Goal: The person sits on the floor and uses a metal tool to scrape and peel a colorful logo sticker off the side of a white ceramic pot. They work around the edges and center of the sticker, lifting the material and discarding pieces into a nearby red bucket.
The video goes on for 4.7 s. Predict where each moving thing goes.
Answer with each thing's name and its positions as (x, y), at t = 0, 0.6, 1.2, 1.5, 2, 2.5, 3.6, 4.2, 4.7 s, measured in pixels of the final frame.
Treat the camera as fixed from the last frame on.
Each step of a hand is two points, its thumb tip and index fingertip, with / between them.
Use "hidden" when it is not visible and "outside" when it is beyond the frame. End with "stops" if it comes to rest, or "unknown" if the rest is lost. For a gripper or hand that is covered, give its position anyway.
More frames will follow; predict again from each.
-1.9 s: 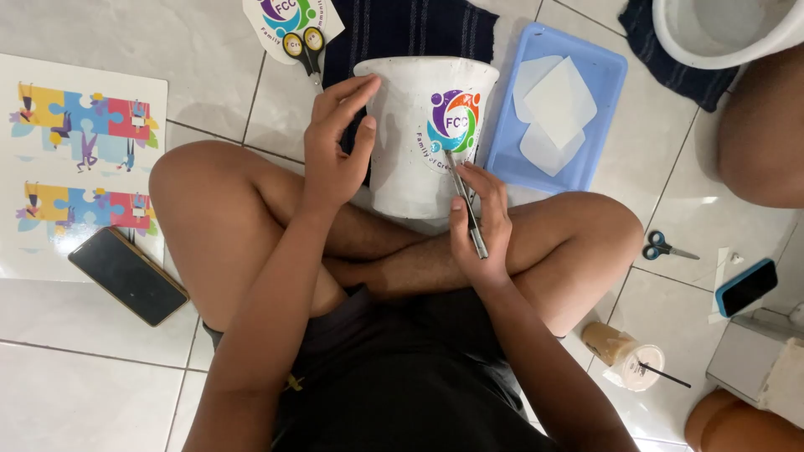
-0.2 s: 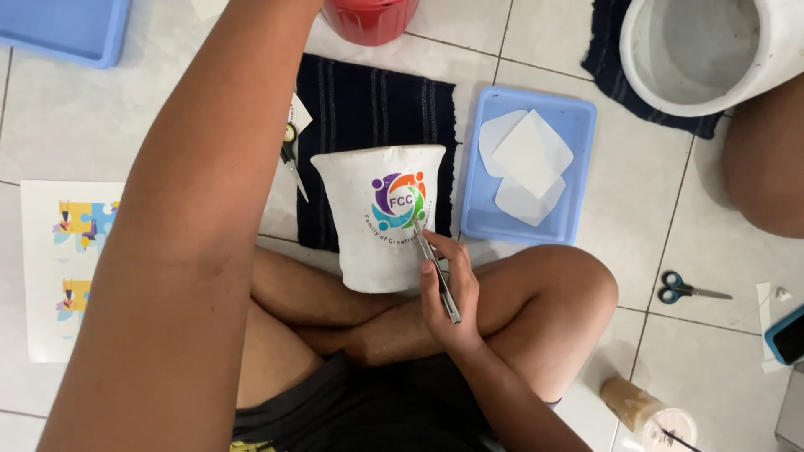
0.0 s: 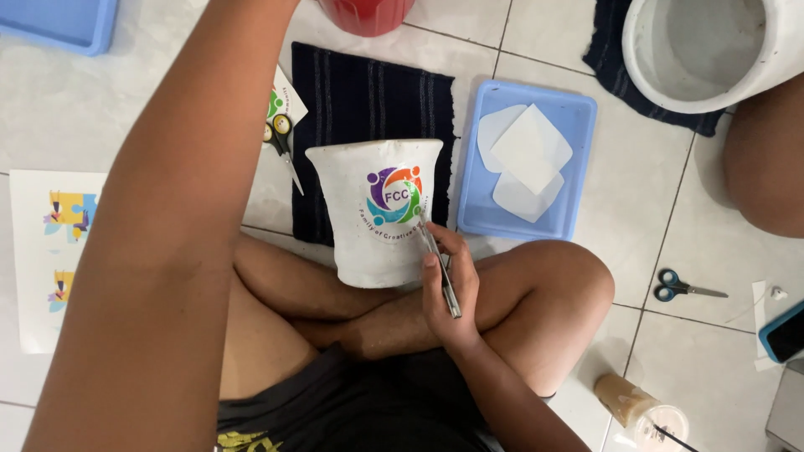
white ceramic pot with colorful FCC logo: (377, 211) (374, 221) (359, 216) (343, 218) (388, 212) (378, 215) (354, 216) (364, 243) (371, 245)
slim metal craft knife: (440, 267) (453, 274) (429, 296) (421, 285) (539, 234) (521, 234) (465, 255) (508, 243) (519, 245)
left hand: (350, 5)/(338, 21) (354, 145)/(356, 142) (360, 209)/(332, 149) (336, 235)/(295, 149) (403, 225)/(376, 138) (381, 241)/(348, 144) (325, 146)/(330, 141) (356, 181)/(354, 186) (381, 190)/(372, 192)
right hand: (438, 257)/(432, 228) (447, 267)/(446, 233) (420, 290)/(422, 257) (413, 277)/(414, 250) (537, 225)/(532, 199) (520, 219)/(516, 195) (444, 247)/(440, 213) (502, 228)/(469, 233) (508, 228)/(484, 224)

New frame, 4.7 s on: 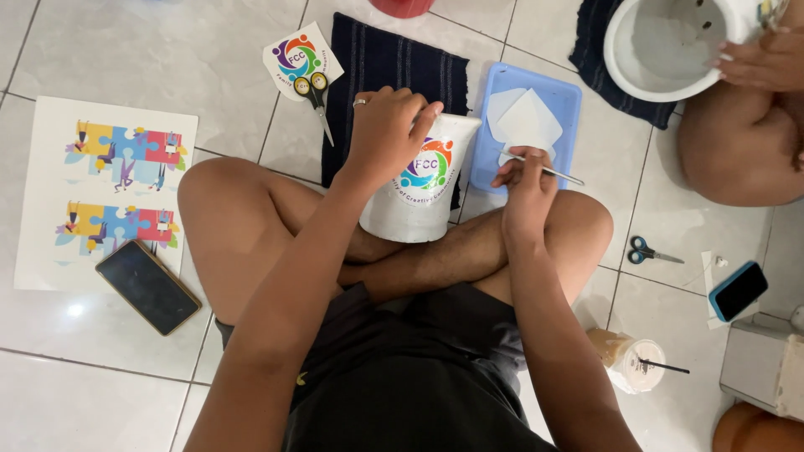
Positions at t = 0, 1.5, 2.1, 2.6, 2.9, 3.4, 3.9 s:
white ceramic pot with colorful FCC logo: (413, 173) (405, 141) (402, 142) stops
slim metal craft knife: (544, 168) (468, 152) (460, 152) (456, 151) (456, 151) (457, 150) (461, 141)
left hand: (439, 109)/(422, 121) (407, 155)/(399, 79) (401, 156)/(392, 81) (402, 156)/(391, 83) (401, 161)/(385, 87) stops
right hand: (536, 153)/(514, 153) (447, 149)/(448, 152) (441, 150)/(439, 151) (441, 150)/(438, 151) (439, 151)/(438, 151) (441, 148)/(440, 149) (442, 143)/(441, 143)

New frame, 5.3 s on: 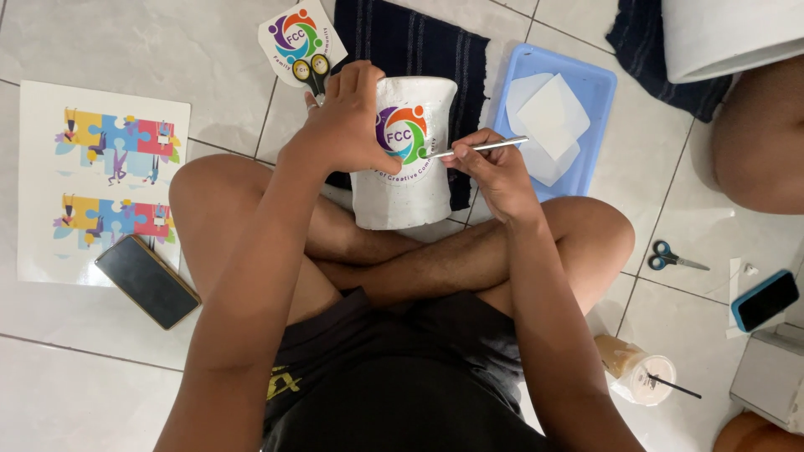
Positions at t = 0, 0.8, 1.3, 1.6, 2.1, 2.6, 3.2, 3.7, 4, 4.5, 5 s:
slim metal craft knife: (476, 148) (473, 166) (474, 166) (473, 164) (477, 154) (476, 161) (478, 146) (469, 122) (466, 112) (482, 91) (493, 173)
left hand: (400, 171)/(383, 85) (395, 170)/(380, 86) (390, 169)/(377, 87) (388, 163)/(378, 87) (413, 63)/(400, 92) (436, 78)/(420, 99) (436, 75)/(416, 95) (419, 149)/(409, 77) (419, 163)/(407, 83) (422, 159)/(406, 82) (407, 106)/(401, 84)
right hand: (459, 147)/(455, 150) (460, 159)/(453, 158) (459, 159)/(454, 162) (458, 158)/(453, 159) (458, 155)/(455, 152) (454, 164)/(451, 160) (457, 154)/(453, 149) (449, 142)/(444, 138) (447, 135)/(441, 135) (465, 108)/(459, 110) (470, 162)/(475, 153)

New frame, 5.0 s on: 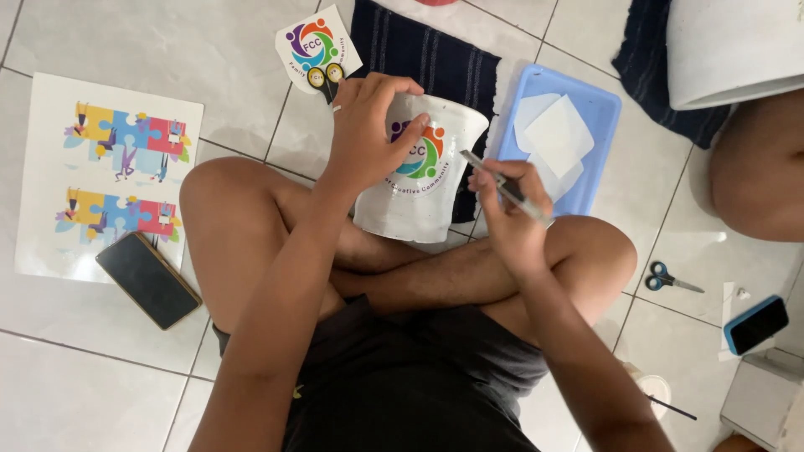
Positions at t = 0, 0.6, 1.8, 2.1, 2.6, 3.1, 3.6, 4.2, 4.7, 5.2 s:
slim metal craft knife: (506, 187) (468, 193) (463, 199) (463, 201) (459, 209) (455, 213) (449, 219) (442, 220) stops
left hand: (424, 118)/(419, 96) (431, 130)/(416, 100) (435, 139)/(417, 102) stops
right hand: (484, 176)/(489, 167) (461, 191)/(462, 164) (455, 198)/(452, 174) (455, 200)/(452, 177) (451, 204)/(448, 184) (447, 208)/(448, 189) (440, 212)/(443, 196) stops

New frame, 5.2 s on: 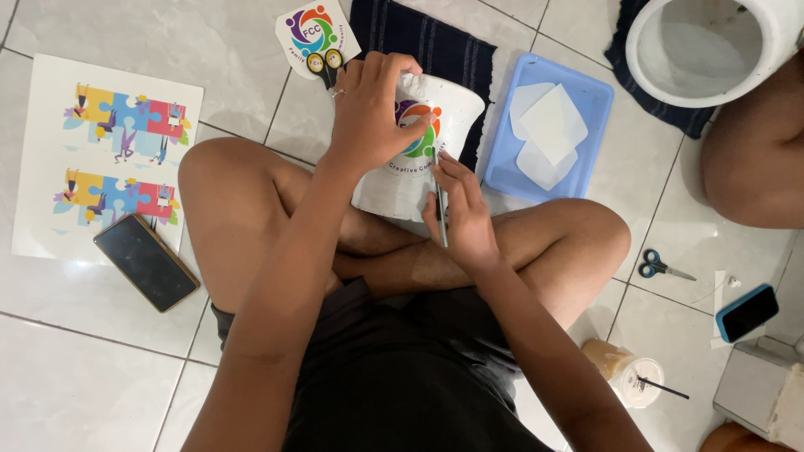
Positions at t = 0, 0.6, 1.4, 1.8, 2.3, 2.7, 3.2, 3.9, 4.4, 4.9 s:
slim metal craft knife: (440, 200) (453, 193) (458, 192) (457, 194) (480, 158) (472, 154) (467, 159) (464, 169) (460, 178) (460, 181)
left hand: (427, 113)/(412, 77) (425, 114)/(411, 76) (423, 114)/(407, 76) (424, 114)/(408, 75) (425, 115)/(410, 69) (426, 116)/(414, 64) (428, 112)/(412, 56) (426, 113)/(403, 57) stops
right hand: (432, 191)/(434, 171) (443, 191)/(442, 168) (448, 191)/(442, 166) (448, 190)/(445, 165) (471, 151)/(466, 122) (459, 152)/(455, 123) (456, 155)/(449, 128) (453, 165)/(446, 146) (451, 171)/(446, 154) (450, 173)/(445, 158)

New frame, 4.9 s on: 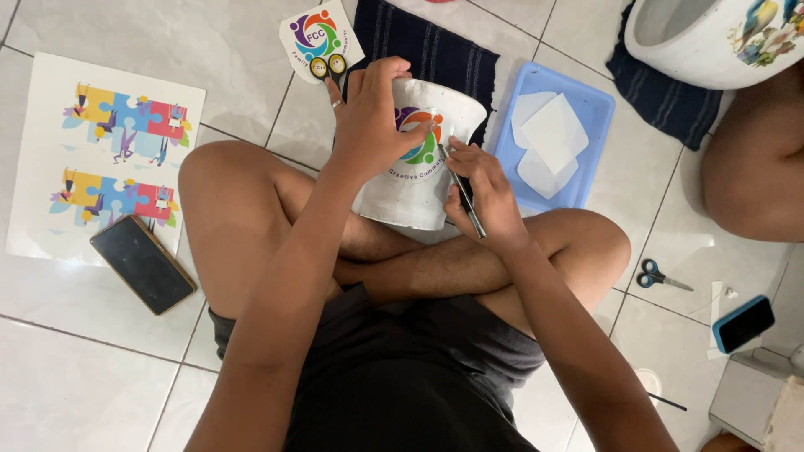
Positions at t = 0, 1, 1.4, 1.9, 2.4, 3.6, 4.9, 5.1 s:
slim metal craft knife: (462, 191) (486, 171) (504, 178) (471, 164) (467, 159) (452, 169) (450, 181) (449, 182)
left hand: (429, 125)/(409, 72) (431, 123)/(413, 79) (444, 122)/(423, 89) (444, 112)/(414, 85) stops
right hand: (453, 183)/(448, 168) (485, 161)/(485, 143) (502, 166)/(505, 153) (463, 161)/(469, 139) (458, 157)/(463, 134) (444, 161)/(452, 143) (442, 170)/(448, 155) (443, 172)/(447, 158)

